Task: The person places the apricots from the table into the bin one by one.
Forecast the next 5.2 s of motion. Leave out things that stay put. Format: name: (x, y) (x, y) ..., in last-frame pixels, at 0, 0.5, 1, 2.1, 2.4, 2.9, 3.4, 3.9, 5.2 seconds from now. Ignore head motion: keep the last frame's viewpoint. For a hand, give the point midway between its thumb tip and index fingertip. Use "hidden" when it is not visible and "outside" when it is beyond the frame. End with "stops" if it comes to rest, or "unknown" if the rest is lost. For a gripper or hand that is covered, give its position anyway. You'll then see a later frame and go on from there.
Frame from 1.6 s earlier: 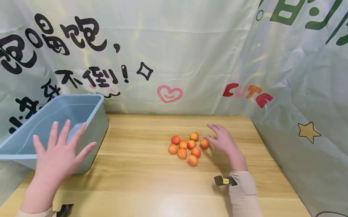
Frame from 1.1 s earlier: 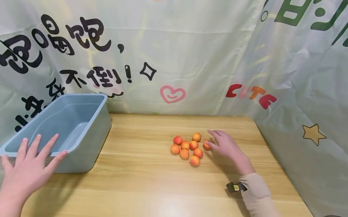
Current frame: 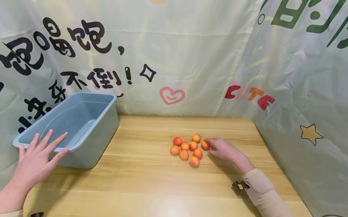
orange-red apricot: (206, 145) (206, 145) (204, 141) (174, 126) (162, 123) (141, 120) (121, 114) (103, 114) (93, 115)
right hand: (209, 147) (208, 146) (208, 143) (177, 128) (165, 125) (143, 121) (122, 115) (104, 116) (93, 118)

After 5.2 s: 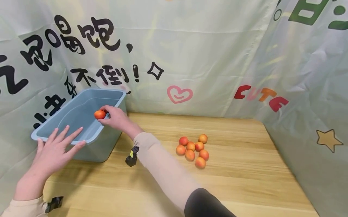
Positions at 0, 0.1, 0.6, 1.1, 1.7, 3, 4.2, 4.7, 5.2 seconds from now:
right hand: (101, 116) (101, 115) (101, 115) (104, 117) (116, 124) (158, 132) (196, 153) (200, 162) (201, 163)

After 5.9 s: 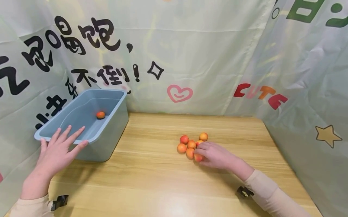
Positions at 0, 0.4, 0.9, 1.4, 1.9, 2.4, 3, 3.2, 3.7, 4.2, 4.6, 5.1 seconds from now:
orange-red apricot: (199, 157) (195, 153) (186, 149) (175, 144) (162, 139) (147, 131) (132, 125) (127, 122) (113, 113) (101, 115) (101, 116) hidden
right hand: (199, 159) (195, 155) (186, 150) (174, 145) (161, 141) (147, 132) (131, 126) (127, 122) (112, 114) (100, 116) (101, 117) (104, 116)

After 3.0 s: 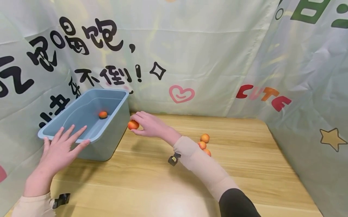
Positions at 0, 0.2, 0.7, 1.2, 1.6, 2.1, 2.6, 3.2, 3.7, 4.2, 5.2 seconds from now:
orange-red apricot: (133, 125) (129, 122) (115, 112) (103, 114) (104, 116) hidden hidden hidden hidden hidden hidden
right hand: (133, 126) (128, 122) (114, 113) (102, 115) (103, 116) (106, 115) (110, 120) (125, 127) (145, 131) (161, 134) (181, 148)

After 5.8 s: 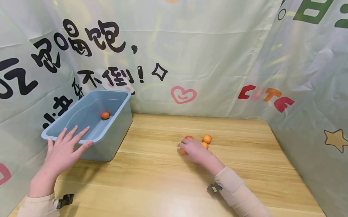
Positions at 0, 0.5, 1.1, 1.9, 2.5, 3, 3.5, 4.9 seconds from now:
orange apricot: (184, 150) (178, 149) (162, 145) (141, 139) (128, 129) (112, 119) (107, 113) hidden
right hand: (183, 150) (176, 149) (162, 146) (142, 142) (127, 130) (109, 119) (105, 115) (111, 116)

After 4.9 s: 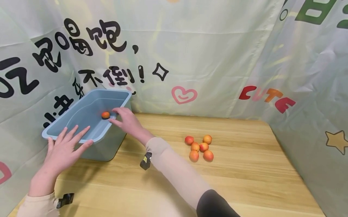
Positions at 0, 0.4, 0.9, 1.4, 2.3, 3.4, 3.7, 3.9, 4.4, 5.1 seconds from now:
red apricot: (189, 140) (189, 140) (189, 140) (189, 140) (189, 140) (189, 140) (190, 140) (189, 140) (188, 140) (180, 139)
right hand: (112, 116) (115, 118) (126, 122) (142, 123) (172, 128) (187, 137) (188, 139) (189, 140) (188, 140) (180, 140)

